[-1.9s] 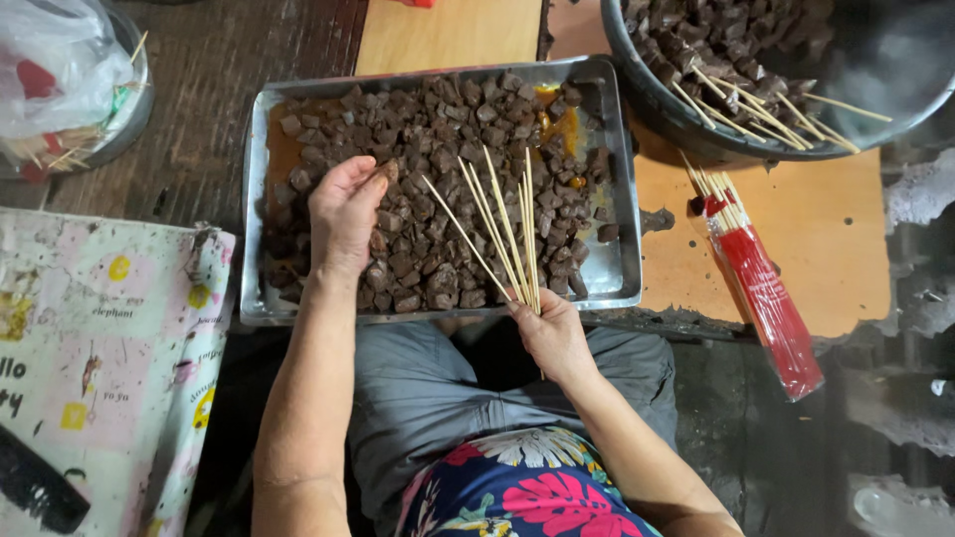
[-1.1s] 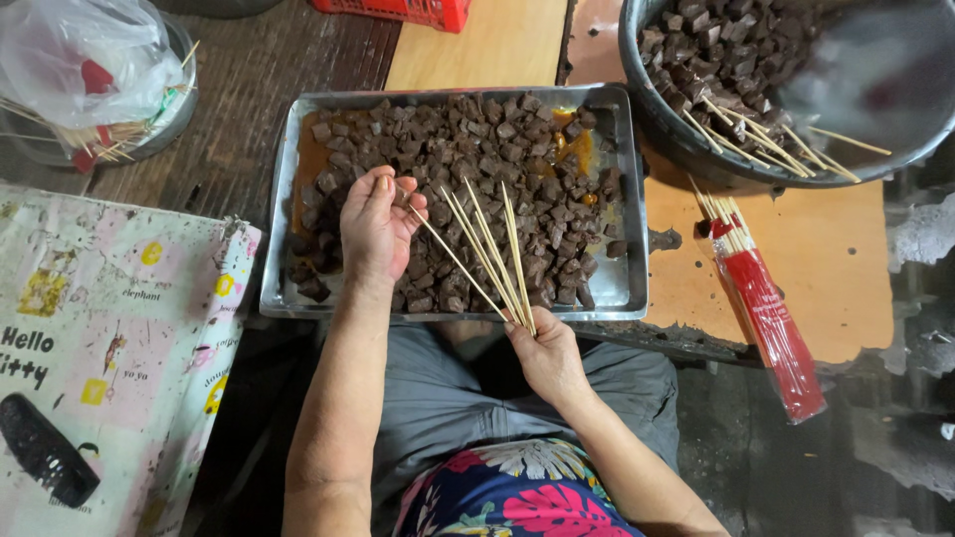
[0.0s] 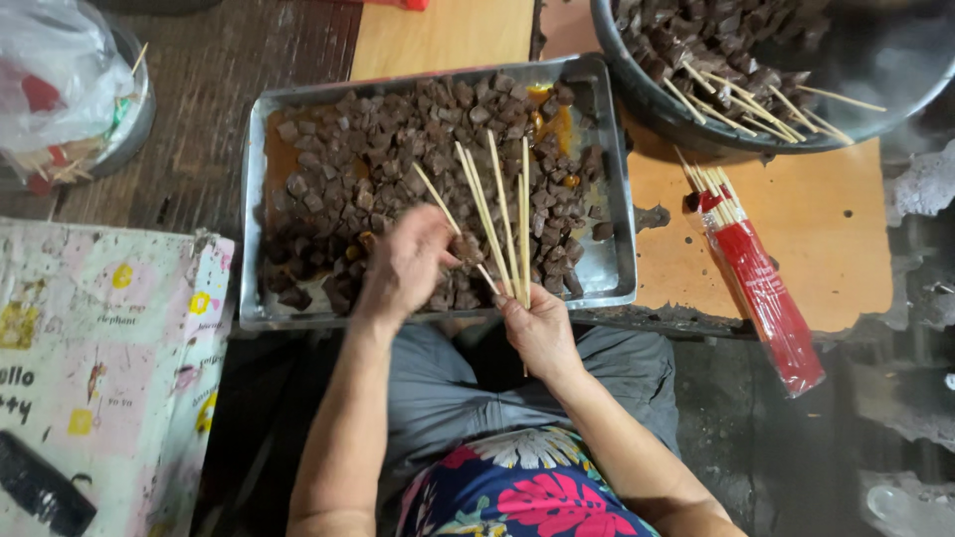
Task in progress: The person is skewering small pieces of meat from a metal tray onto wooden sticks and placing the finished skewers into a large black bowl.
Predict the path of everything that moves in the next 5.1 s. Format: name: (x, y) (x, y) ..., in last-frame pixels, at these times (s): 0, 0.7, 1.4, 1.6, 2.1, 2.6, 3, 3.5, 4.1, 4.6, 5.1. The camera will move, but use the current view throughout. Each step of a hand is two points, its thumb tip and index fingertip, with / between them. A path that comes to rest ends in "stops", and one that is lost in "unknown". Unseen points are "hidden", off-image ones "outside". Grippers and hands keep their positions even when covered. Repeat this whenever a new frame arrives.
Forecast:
bunch of wooden skewers: (504, 227) (531, 233) (491, 240) (488, 242) (479, 242) (605, 211) (591, 221) (582, 217) (515, 239) (501, 242) (483, 246)
wooden skewer for meat cubes: (455, 228) (483, 232) (444, 246) (442, 247) (433, 247) (552, 197) (539, 218) (531, 214) (459, 242) (446, 251) (432, 257)
brown meat cube: (467, 249) (495, 252) (463, 268) (461, 267) (448, 270) (560, 229) (550, 241) (542, 241) (480, 268) (468, 275) (453, 281)
brown meat cube: hidden hidden (383, 181) (388, 187) (438, 255) (550, 201) (539, 216) (531, 216) (459, 247) (447, 253) (435, 261)
brown meat cube: hidden hidden hidden hidden hidden hidden hidden (483, 150) (400, 173) (391, 195) (410, 232)
left hand: (438, 229)/(446, 220) (409, 199)/(417, 189) (364, 167)/(377, 158) (376, 176)/(385, 166) (419, 211)/(426, 212) (470, 166)/(476, 152) (490, 167)/(498, 165) (486, 169)/(486, 146) (386, 168)/(397, 153) (390, 193)/(402, 178) (419, 224)/(432, 218)
right hand: (503, 297)/(495, 291) (525, 299)/(516, 294) (500, 306)/(491, 299) (501, 307)/(491, 303) (483, 311)/(474, 302) (580, 280)/(575, 273) (570, 286)/(564, 280) (565, 288)/(558, 279) (517, 311)/(508, 304) (505, 312)/(498, 305) (488, 318)/(481, 312)

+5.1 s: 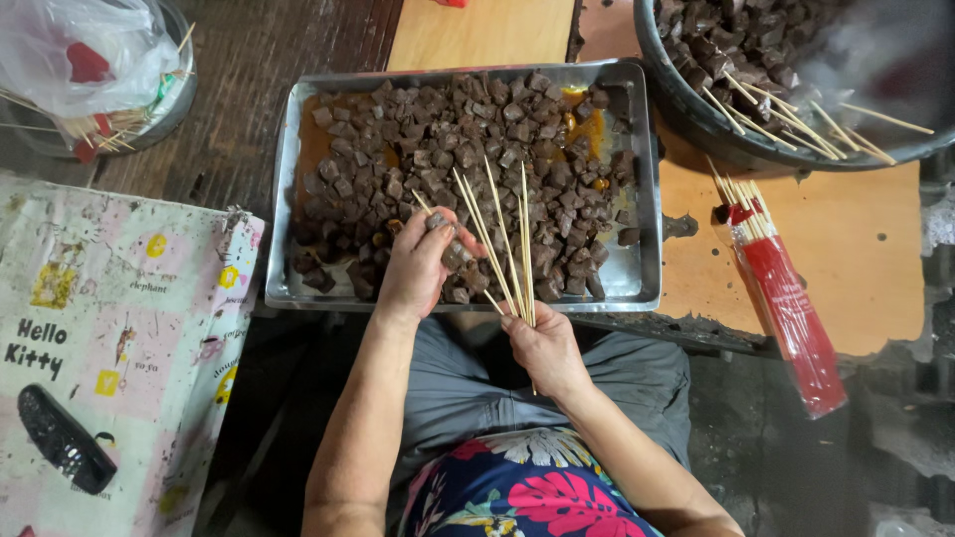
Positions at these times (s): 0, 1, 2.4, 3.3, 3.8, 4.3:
bunch of wooden skewers: (507, 246) (513, 239) (512, 242) (498, 247) (498, 242) (719, 232)
wooden skewer for meat cubes: (457, 254) (458, 246) (450, 246) (453, 259) (463, 255) (652, 216)
left hand: (448, 220)/(461, 215) (347, 169)/(343, 159) (385, 197)/(398, 187) (413, 179)/(433, 178) (435, 199)/(456, 202) (551, 163)/(561, 157)
right hand: (507, 319)/(500, 312) (514, 311)/(507, 308) (514, 316)/(505, 309) (495, 319)/(487, 310) (498, 317)/(489, 305) (671, 299)/(670, 292)

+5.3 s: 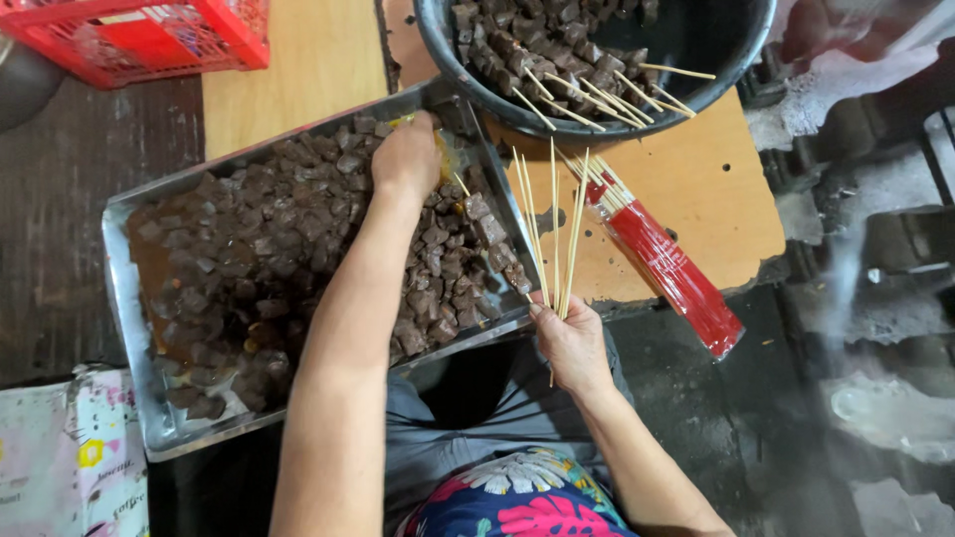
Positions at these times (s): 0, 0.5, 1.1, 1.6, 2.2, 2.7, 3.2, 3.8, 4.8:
bunch of wooden skewers: (552, 233) (528, 246) (452, 303) (422, 295) (708, 6) outside (560, 198) (525, 243) (472, 284)
wooden skewer for meat cubes: (492, 236) (461, 244) (399, 303) (384, 308) (665, 27) (547, 19) (537, 69) stops
left hand: (427, 146)/(420, 135) (394, 184)/(390, 165) (300, 275)/(298, 260) (313, 278)/(312, 263) (314, 303)/(276, 289) (311, 307)/(281, 293) (325, 226)/(305, 197) (414, 135)/(400, 129) (305, 238)/(317, 223)
right hand: (537, 306)/(533, 300) (517, 332)/(511, 326) (465, 379)/(459, 372) (441, 373)/(432, 365) (710, 70)/(715, 82) (616, 58)/(617, 67) (571, 275)/(568, 267) (552, 312)/(541, 302) (473, 360)/(469, 351)

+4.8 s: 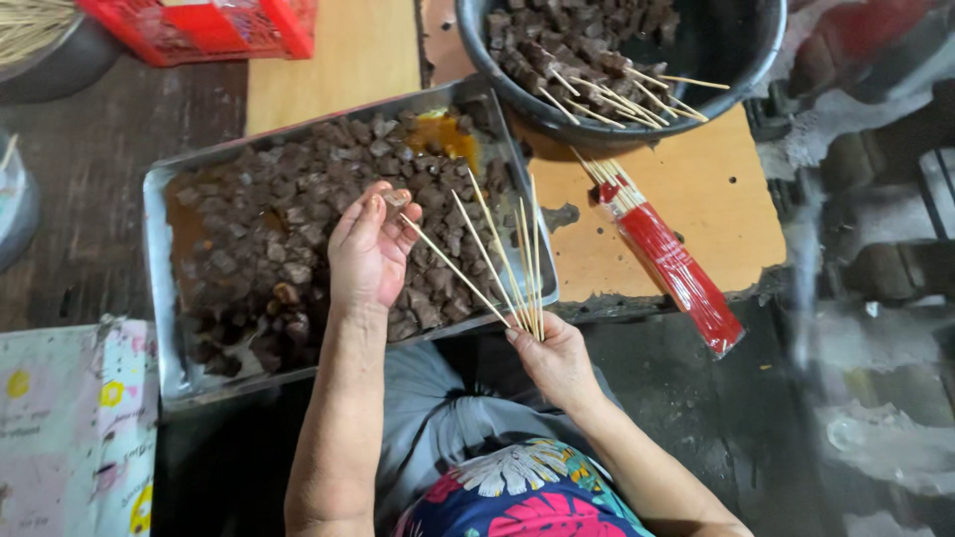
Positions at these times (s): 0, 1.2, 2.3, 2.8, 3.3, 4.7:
bunch of wooden skewers: (515, 261) (487, 268) (490, 241) (552, 235) (535, 238) (475, 246)
wooden skewer for meat cubes: (454, 268) (432, 285) (435, 254) (492, 236) (479, 246) (420, 263)
brown meat cube: (395, 200) (363, 231) (455, 277) (508, 265) (496, 273) (446, 288)
left hand: (371, 198)/(381, 186) (344, 231)/(350, 211) (449, 266)/(461, 261) (380, 153)/(398, 132) (373, 152)/(377, 135) (417, 263)/(425, 244)
right hand: (511, 333)/(507, 325) (496, 340)/(490, 334) (485, 322)/(481, 318) (537, 304)/(531, 301) (526, 313)/(521, 308) (478, 326)/(474, 323)

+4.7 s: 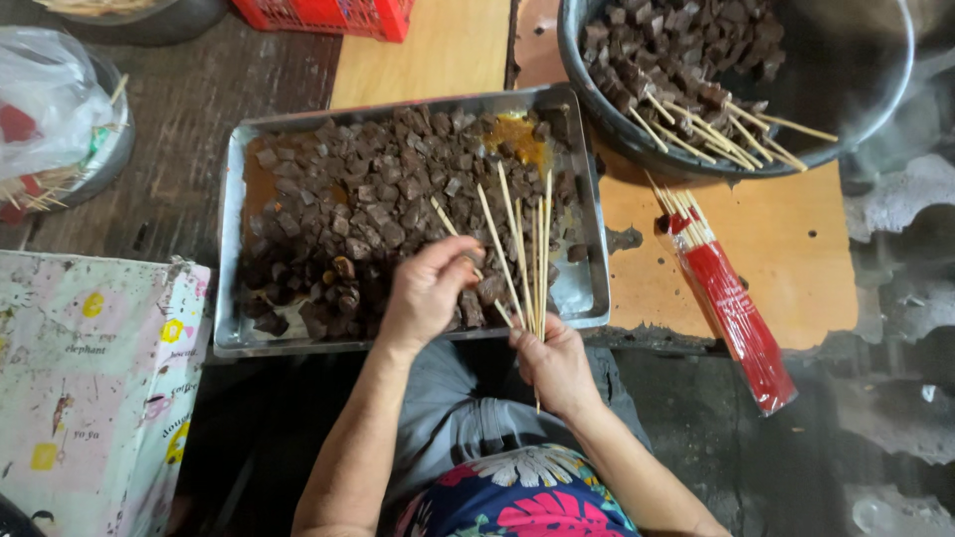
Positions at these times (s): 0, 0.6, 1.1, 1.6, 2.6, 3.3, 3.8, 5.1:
bunch of wooden skewers: (525, 254) (579, 248) (552, 251) (536, 254) (604, 249) (552, 264) (520, 267) (502, 268)
wooden skewer for meat cubes: (472, 261) (526, 250) (498, 257) (489, 268) (550, 246) (499, 274) (470, 277) (449, 281)
brown meat cube: (491, 289) (540, 274) (515, 283) (502, 287) (559, 271) (516, 296) (485, 299) (477, 311)
brown meat cube: (472, 261) (529, 256) (502, 264) (490, 268) (552, 249) (503, 279) hidden (463, 296)
brown meat cube: hidden hidden (453, 185) (458, 205) (542, 230) (490, 258) hidden (447, 281)
left hand: (470, 261)/(480, 244) (455, 159)/(463, 150) (441, 178)/(452, 169) (451, 206)/(460, 197) (505, 204)/(491, 191) (451, 191)/(459, 191) (452, 222)/(462, 226) (291, 236)/(290, 218)
right hand: (516, 332)/(513, 329) (561, 318)/(558, 314) (543, 325)/(538, 320) (527, 329)/(523, 323) (580, 316)/(576, 310) (542, 336)/(537, 332) (510, 341)/(506, 335) (502, 340)/(496, 336)

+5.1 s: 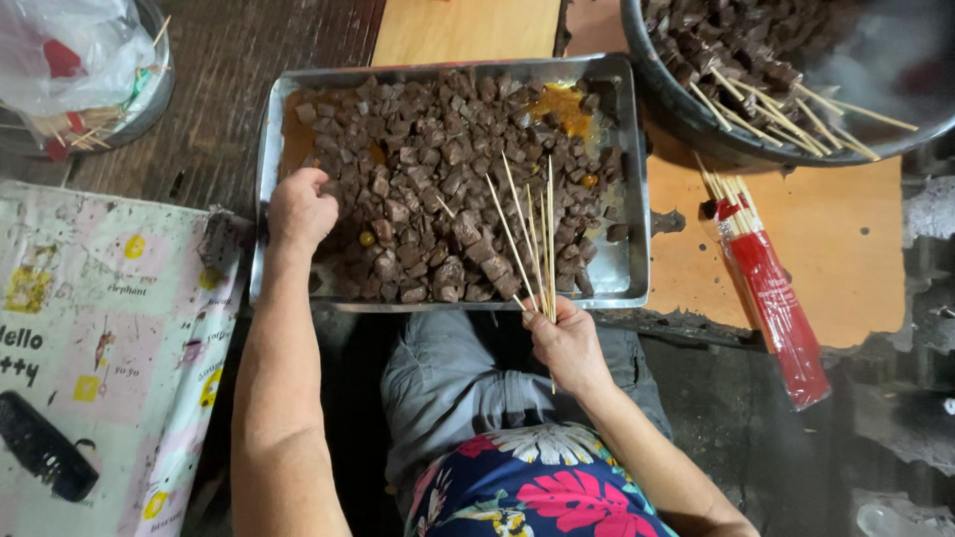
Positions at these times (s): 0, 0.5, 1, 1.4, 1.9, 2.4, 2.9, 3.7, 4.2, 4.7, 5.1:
bunch of wooden skewers: (536, 242) (543, 237) (542, 234) (519, 235) (521, 233) (819, 76) (875, 35) (704, 186) (607, 246) (595, 230) (550, 245)
wooden skewer for meat cubes: (480, 251) (489, 248) (488, 247) (464, 252) (466, 254) (762, 69) (831, 94) stops
left hand: (325, 193)/(324, 175) (341, 188)/(328, 181) (343, 180)/(326, 166) (390, 174)/(402, 172) (429, 206)/(431, 188) (378, 229)/(355, 214) (356, 242)/(345, 227) (470, 153)/(469, 122) (474, 100)/(477, 83) (492, 138)/(493, 117) (424, 173)/(430, 161)
right hand: (529, 315)/(523, 310) (532, 311)/(531, 307) (533, 311)/(531, 305) (521, 315)/(517, 307) (523, 311)/(515, 306) (813, 172)/(813, 195) (900, 98)/(907, 102) (696, 275)/(689, 275) (602, 314)/(592, 303) (578, 303)/(573, 294) (542, 322)/(536, 313)

